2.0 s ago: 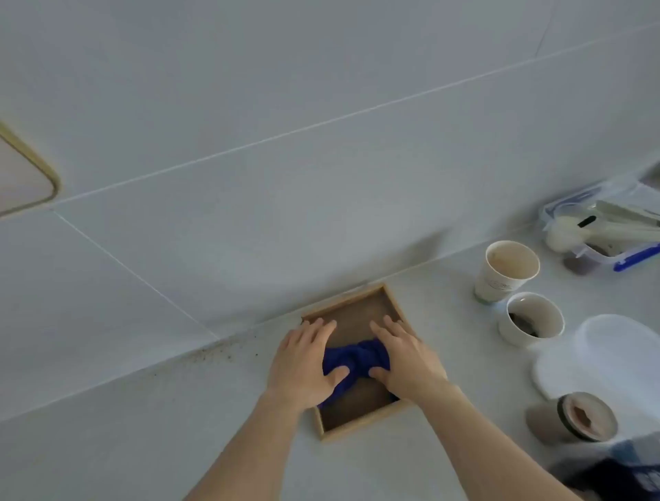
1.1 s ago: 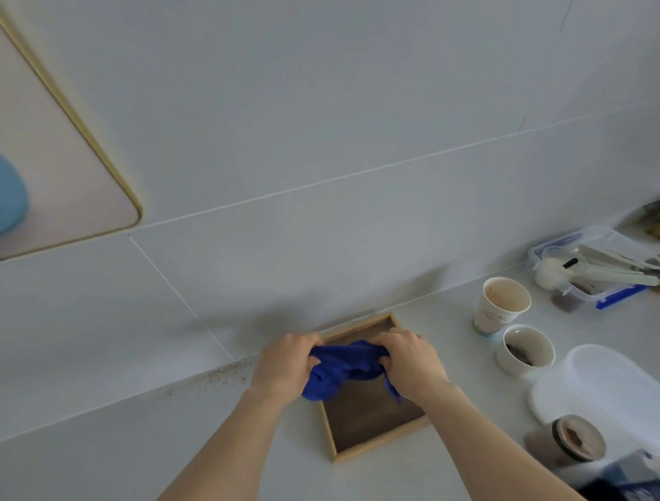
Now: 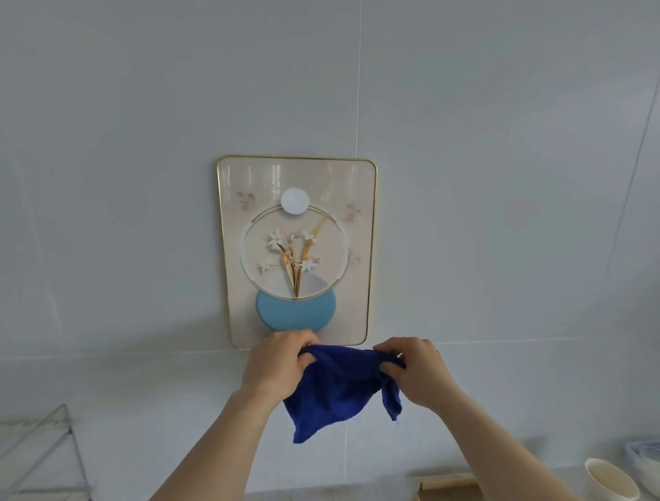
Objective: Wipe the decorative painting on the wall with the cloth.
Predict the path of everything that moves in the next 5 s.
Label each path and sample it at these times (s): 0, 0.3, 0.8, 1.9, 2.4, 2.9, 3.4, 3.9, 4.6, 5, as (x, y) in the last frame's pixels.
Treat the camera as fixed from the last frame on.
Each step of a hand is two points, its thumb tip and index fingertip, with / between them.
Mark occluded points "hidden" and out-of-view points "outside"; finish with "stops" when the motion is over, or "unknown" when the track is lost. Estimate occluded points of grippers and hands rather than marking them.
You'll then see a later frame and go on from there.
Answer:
blue cloth: (338, 382) (335, 349) (361, 302) (342, 240) (339, 255) (353, 291) (377, 278) (347, 183) (349, 234) (354, 252)
left hand: (310, 348)/(320, 346) (309, 314)/(316, 308) (347, 264)/(348, 258) (327, 242)/(324, 215) (334, 248)/(323, 216) (326, 246)/(322, 217) stops
right hand: (392, 367)/(373, 360) (378, 326)/(367, 316) (394, 262)/(348, 270) (350, 244)/(349, 218) (340, 262)/(341, 241) (371, 320)/(356, 279) (386, 275)/(377, 247) (355, 182)/(346, 156) (364, 239)/(344, 226) (375, 255)/(353, 246)

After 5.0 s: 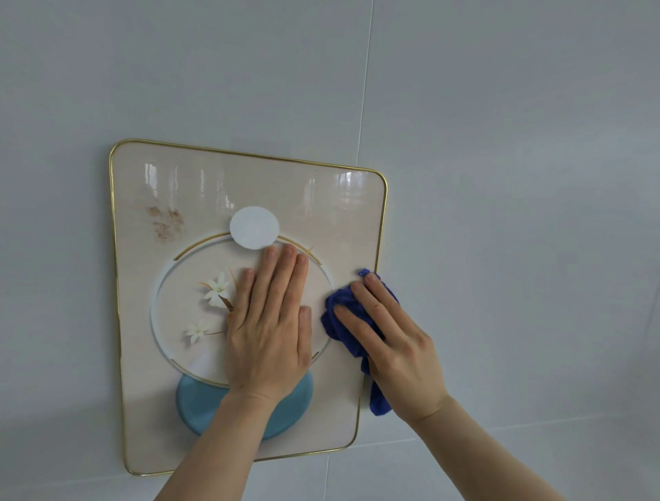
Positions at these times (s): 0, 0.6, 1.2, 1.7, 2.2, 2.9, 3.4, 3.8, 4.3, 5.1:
blue cloth: (353, 319) (403, 382) (353, 309) (171, 193) (173, 211) (182, 241) (188, 267) (197, 310) (243, 376) outside
left hand: (297, 300)/(292, 252) (299, 301)/(291, 252) (212, 296)/(186, 237) (175, 292)/(104, 218) (177, 294)/(114, 225) (169, 295)/(118, 230) (137, 288)/(120, 231) (137, 287)/(116, 230) (140, 289)/(112, 231) (102, 350)/(106, 298)
right hand: (384, 322)/(345, 302) (413, 415)/(389, 348) (364, 253)/(362, 256) (199, 202)/(157, 134) (191, 221)/(166, 179) (207, 246)/(166, 210) (202, 269)/(179, 239) (210, 310)/(193, 286) (251, 387)/(233, 358) (347, 465)/(315, 424)

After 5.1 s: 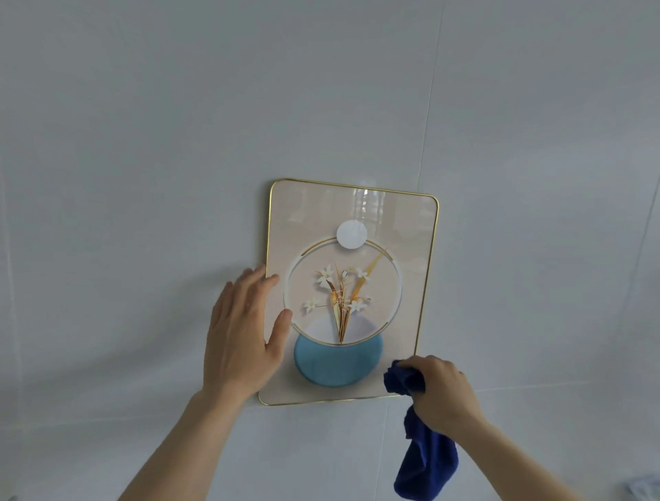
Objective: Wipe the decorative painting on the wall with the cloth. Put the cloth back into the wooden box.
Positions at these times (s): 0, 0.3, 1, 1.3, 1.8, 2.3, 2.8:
blue cloth: (420, 434) (382, 417) (328, 401) (332, 412) (364, 421) (456, 486) outside
left hand: (283, 309)/(274, 279) (336, 389)/(316, 346) (305, 356)/(294, 346) (305, 368)/(287, 363) (334, 382)/(316, 380) (428, 449)/(412, 443) outside
right hand: (421, 390)/(393, 368) (385, 374)/(374, 354) (355, 385)/(348, 361) (371, 386)/(367, 376) (401, 387)/(406, 376) (489, 455)/(485, 436) outside

